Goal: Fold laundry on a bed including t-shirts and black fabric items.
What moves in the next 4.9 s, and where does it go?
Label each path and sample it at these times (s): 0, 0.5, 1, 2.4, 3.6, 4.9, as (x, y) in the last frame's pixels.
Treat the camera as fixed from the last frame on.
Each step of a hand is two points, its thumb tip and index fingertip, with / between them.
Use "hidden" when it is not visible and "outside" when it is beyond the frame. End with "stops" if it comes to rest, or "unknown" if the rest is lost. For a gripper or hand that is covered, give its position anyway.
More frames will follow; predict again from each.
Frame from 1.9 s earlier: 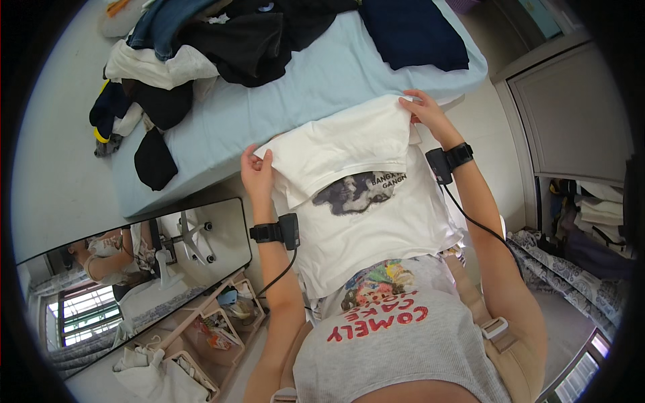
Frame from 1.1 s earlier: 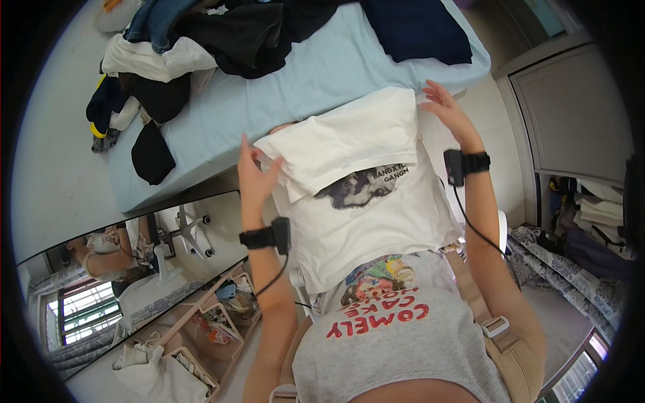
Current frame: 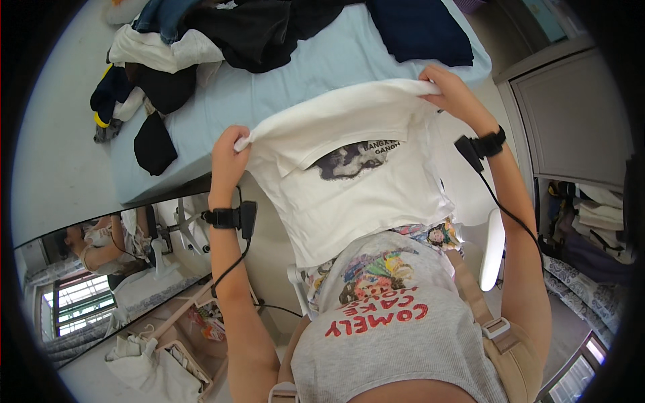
white printed t-shirt: (353, 166) (360, 185) (358, 188) (358, 175) stops
left hand: (249, 143)/(247, 135) (282, 213)/(287, 205) (289, 227)/(292, 220) (277, 170)/(259, 164) (314, 245)/(317, 236) (354, 234)/(359, 226)
right hand: (425, 93)/(425, 82) (449, 161)/(446, 154) (448, 185)/(444, 177) (434, 126)/(445, 107) (432, 207)/(428, 201) (419, 216)/(417, 211)

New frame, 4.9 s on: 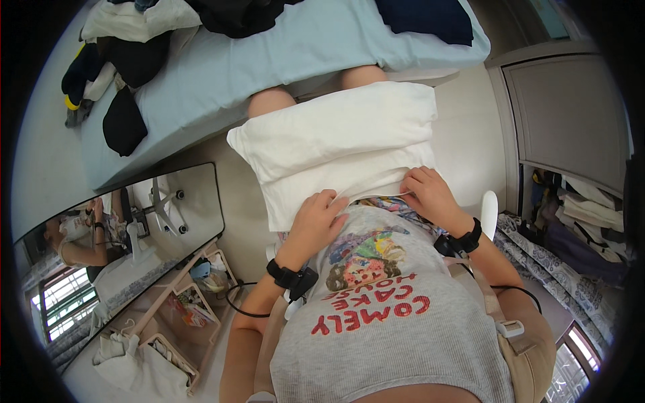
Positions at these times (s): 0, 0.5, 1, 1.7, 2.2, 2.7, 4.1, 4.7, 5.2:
white printed t-shirt: (343, 151) (341, 151) (340, 155) (342, 155) (351, 182) (353, 188) (327, 123) stops
left hand: (339, 213)/(345, 204) (340, 231)/(344, 224) (255, 197)/(251, 188) (260, 147)/(253, 129) (270, 230)/(275, 219) (256, 203)/(250, 197) (241, 155)/(234, 148) (235, 177)/(241, 174) (238, 152)/(248, 149)
right hand: (408, 194)/(407, 190) (421, 193)/(423, 184) (447, 160)/(444, 151) (415, 113)/(411, 88) (453, 175)/(452, 172) (451, 169)/(450, 163) (419, 89)/(424, 84) (418, 105)/(411, 111) (431, 109)/(416, 113)

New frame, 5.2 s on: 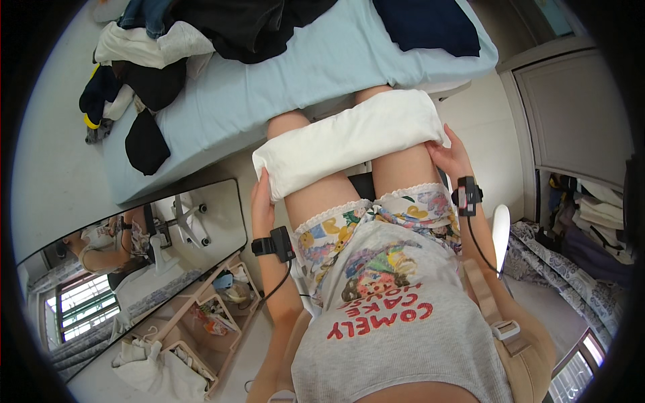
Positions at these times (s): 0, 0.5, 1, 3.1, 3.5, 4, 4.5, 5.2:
white printed t-shirt: (348, 141) (346, 139) (364, 133) (331, 144) (332, 139) (324, 146) (330, 146) (353, 140)
left hand: (260, 171)/(269, 168) (259, 158)/(270, 154) (268, 161)/(261, 158) (358, 172)/(359, 161) (352, 159)/(357, 150) (357, 173)/(356, 160) (374, 146)/(357, 126) (343, 122)/(354, 116)
right hand: (443, 124)/(430, 128) (425, 106)/(419, 106) (437, 109)/(433, 103) (386, 156)/(381, 146) (386, 156)/(380, 144) (353, 129)/(345, 105) (385, 120)/(390, 112) (404, 111)/(379, 113)

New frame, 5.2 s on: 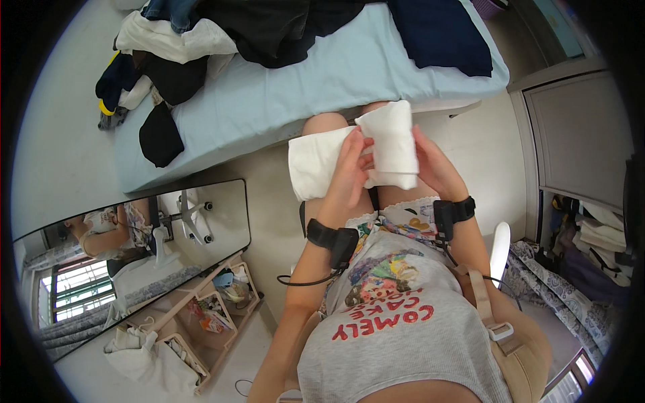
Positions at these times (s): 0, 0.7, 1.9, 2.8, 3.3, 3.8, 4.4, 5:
white printed t-shirt: (363, 151) (350, 153) (327, 180) (335, 182) (336, 182) (339, 188) (342, 196) (345, 212)
left hand: (355, 133)/(365, 128) (357, 153)/(344, 138) (312, 201)/(304, 190) (319, 173)/(298, 167) (302, 171)/(307, 166) (313, 174)/(308, 168) (329, 174)/(328, 150) (311, 184)/(311, 184)
right hand: (413, 126)/(390, 127) (368, 169)/(370, 140) (355, 149)/(363, 140) (357, 156)/(357, 154) (351, 148)/(354, 148) (350, 148)/(356, 150) (363, 185)/(362, 169) (368, 186)/(367, 182)

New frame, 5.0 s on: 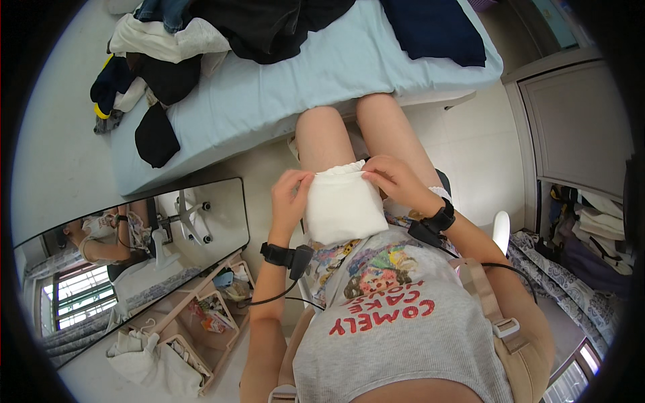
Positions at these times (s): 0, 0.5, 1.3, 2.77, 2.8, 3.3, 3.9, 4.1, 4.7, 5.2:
white printed t-shirt: (344, 205) (355, 219) (354, 226) (337, 222) (333, 218) (311, 179) (318, 176) (320, 178) (313, 177) (233, 158)
left hand: (310, 177)/(310, 177) (317, 202)/(318, 201) (333, 196)/(334, 187) (330, 212)/(327, 189) (328, 210)/(326, 188) (290, 169)/(284, 158) (279, 160)/(285, 156) (279, 165)/(284, 164) (302, 177)/(284, 178) (221, 167)/(215, 159)
right hand: (366, 178)/(366, 174) (371, 185)/(368, 182) (367, 209)/(365, 193) (331, 188)/(326, 172) (328, 184)/(323, 168) (320, 157)/(329, 150) (315, 134)/(330, 142) (319, 136)/(331, 142) (326, 161)/(329, 134) (351, 156)/(352, 130)

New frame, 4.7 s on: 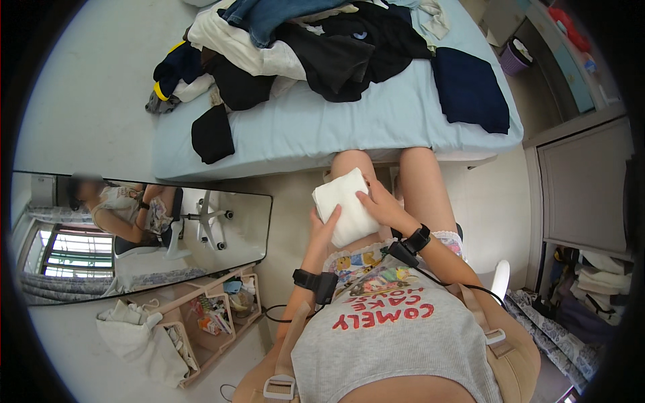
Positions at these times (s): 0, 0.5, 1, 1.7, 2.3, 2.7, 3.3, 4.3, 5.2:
white printed t-shirt: (346, 207) (280, 175) (211, 132) (201, 129) (205, 133) stops
light grey sweat garment: (245, 53) (245, 53) (245, 53) (245, 53) (245, 53) (245, 53) (238, 54) (283, 80) (273, 76)
dark grey garment: (332, 63) (332, 63) (332, 63) (332, 63) (332, 63) (320, 62) (317, 83) hidden hidden
black garment with blue print: (390, 40) (390, 40) (390, 40) (390, 40) (390, 40) (390, 40) (390, 40) (414, 132) (398, 186)
left hand: (337, 205)/(318, 203) (268, 179)/(262, 171) (201, 136)/(195, 132) (217, 139)/(196, 121) (256, 155)/(232, 140) (333, 167)/(330, 159) (300, 82)/(299, 79) (201, 33)/(200, 18) (357, 211)/(355, 193)
right hand: (359, 195)/(365, 174) (380, 195)/(384, 174) (443, 173)/(443, 165) (426, 161)/(428, 151) (357, 62)/(374, 48) (343, 73)/(343, 71) (404, 146)/(399, 129) (436, 167)/(447, 153) (441, 189)/(441, 179)

